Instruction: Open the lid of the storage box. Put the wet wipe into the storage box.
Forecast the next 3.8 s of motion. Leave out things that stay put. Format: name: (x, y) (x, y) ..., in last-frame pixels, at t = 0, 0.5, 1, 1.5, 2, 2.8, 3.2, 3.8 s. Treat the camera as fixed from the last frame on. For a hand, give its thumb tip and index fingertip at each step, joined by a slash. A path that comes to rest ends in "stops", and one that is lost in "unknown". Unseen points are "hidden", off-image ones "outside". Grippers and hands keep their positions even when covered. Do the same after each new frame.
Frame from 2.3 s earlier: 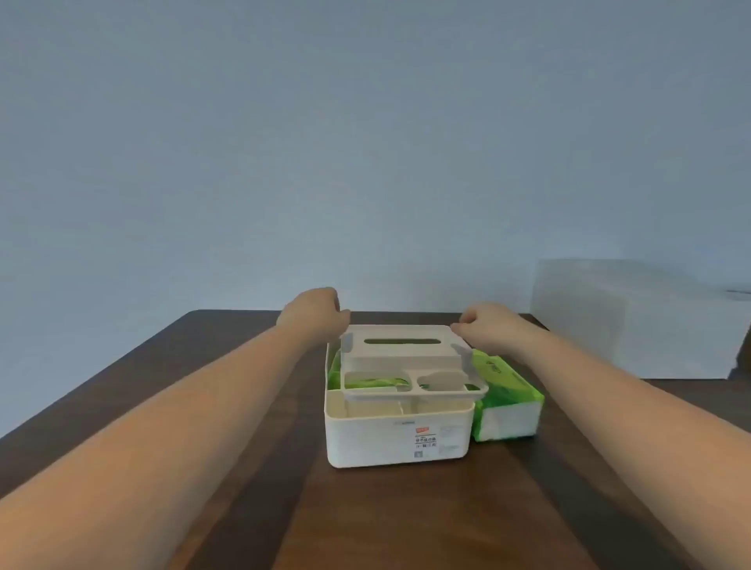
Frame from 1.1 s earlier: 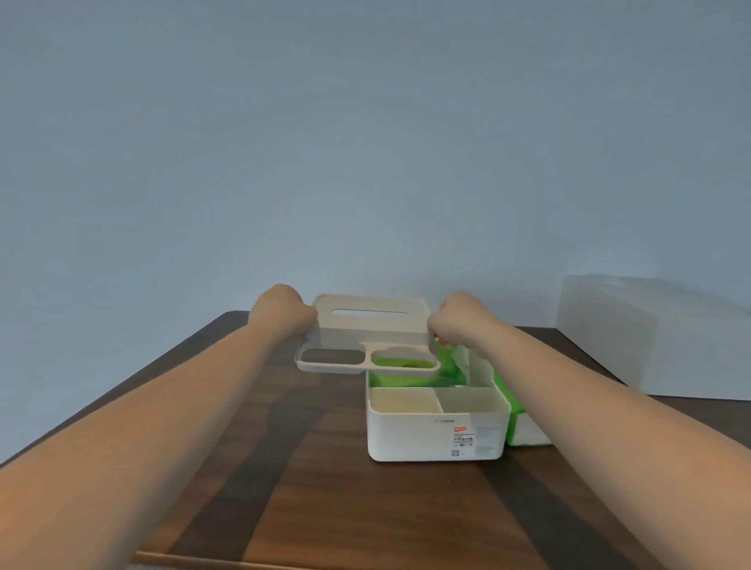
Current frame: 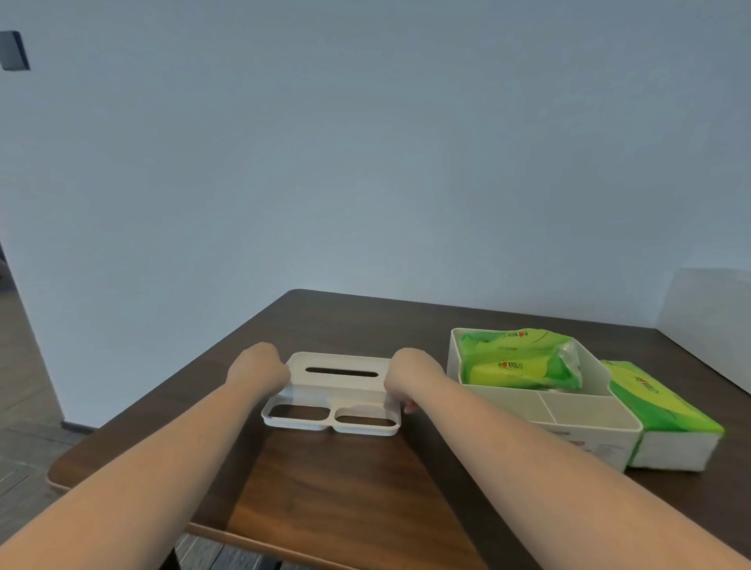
white slotted storage box lid: (337, 391) (351, 400) stops
crumpled green wipe pack: (519, 358) (519, 358) (538, 360) (539, 342) (505, 290) (431, 329) (420, 327) (420, 327)
full rectangular green wipe pack: (663, 415) (663, 415) (663, 415) (656, 427) (642, 425) (553, 320) (514, 365) (510, 352)
left hand: (270, 369)/(272, 377) (330, 331)/(326, 338) (500, 346)/(476, 327) (496, 319)/(488, 318) (446, 275)/(445, 277) (390, 326)/(392, 325) (388, 321)/(388, 305) (319, 340)/(312, 333)
right hand: (402, 395)/(405, 403) (430, 350)/(426, 360) (632, 332)/(621, 330) (604, 387)/(620, 363) (586, 396)/(599, 358) (550, 332)/(517, 265) (513, 382)/(467, 332) (408, 320)/(405, 305)

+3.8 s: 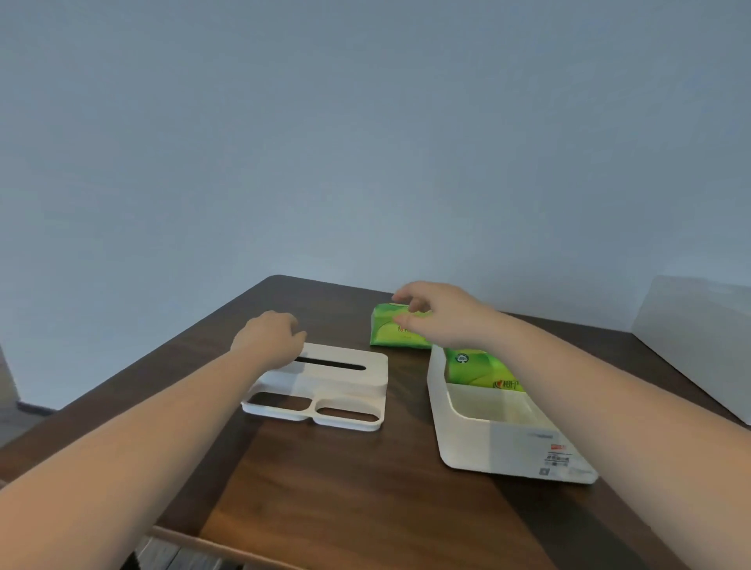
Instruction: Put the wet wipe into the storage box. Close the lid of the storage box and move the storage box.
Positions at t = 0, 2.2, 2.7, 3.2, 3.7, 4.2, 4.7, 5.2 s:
white slotted storage box lid: (323, 384) (489, 367) (488, 369) (481, 370) (485, 368) (490, 361) (486, 361) (502, 356)
white storage box with compartments: (505, 427) (505, 427) (505, 427) (505, 427) (505, 427) (505, 427) (521, 435) (541, 420)
full rectangular green wipe pack: (483, 370) (483, 370) (483, 370) (483, 370) (483, 370) (483, 370) (498, 348) (518, 341)
left hand: (298, 330)/(292, 322) (438, 350)/(461, 344) unknown
right hand: (394, 314)/(391, 299) (565, 349)/(560, 359) (577, 352)/(587, 354) (575, 367)/(572, 375) (576, 341)/(571, 379) (590, 388)/(588, 419) (599, 420)/(588, 434) (606, 420)/(596, 418)

